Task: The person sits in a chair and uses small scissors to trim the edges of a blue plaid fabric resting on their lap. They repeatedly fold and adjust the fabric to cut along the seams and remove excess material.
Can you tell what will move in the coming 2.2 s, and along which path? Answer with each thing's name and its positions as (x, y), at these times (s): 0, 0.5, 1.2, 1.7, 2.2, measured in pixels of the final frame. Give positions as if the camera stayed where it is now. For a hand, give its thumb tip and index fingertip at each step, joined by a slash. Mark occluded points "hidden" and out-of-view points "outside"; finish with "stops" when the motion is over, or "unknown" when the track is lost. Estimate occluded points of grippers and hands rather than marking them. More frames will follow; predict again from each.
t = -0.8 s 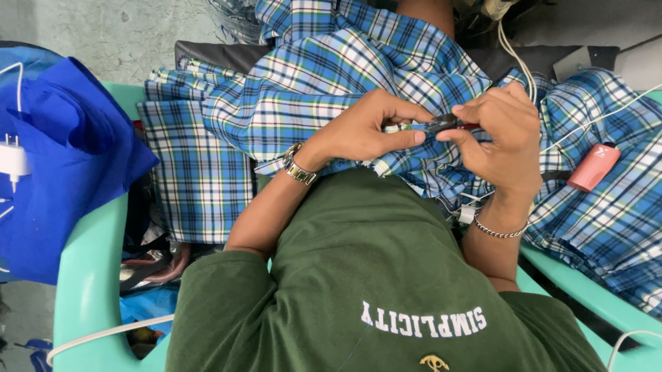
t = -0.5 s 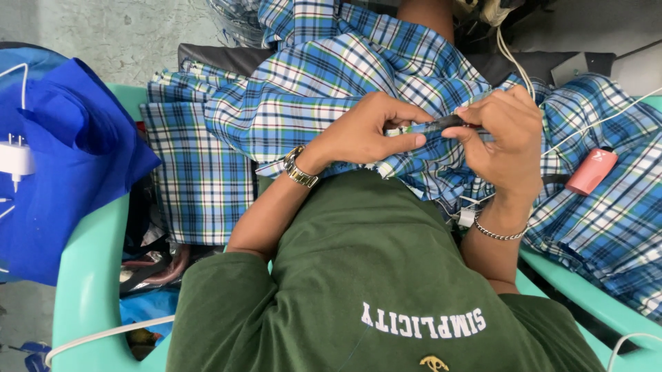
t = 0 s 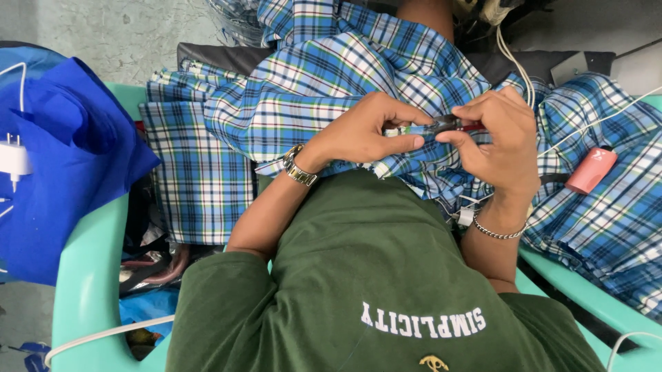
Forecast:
small black and red scissors: (451, 124) (446, 124) (482, 128) hidden hidden
blue plaid fabric garment: (336, 83) (336, 83) (367, 111) (415, 71) (324, 73)
left hand: (428, 140)/(448, 124) (427, 140)/(448, 124) (429, 106)/(425, 111) (256, 32)/(289, 23) outside
right hand: (434, 132)/(455, 114) (433, 131)/(456, 117) (454, 100)/(478, 117) (628, 78)/(649, 37) (558, 52)/(560, 52)

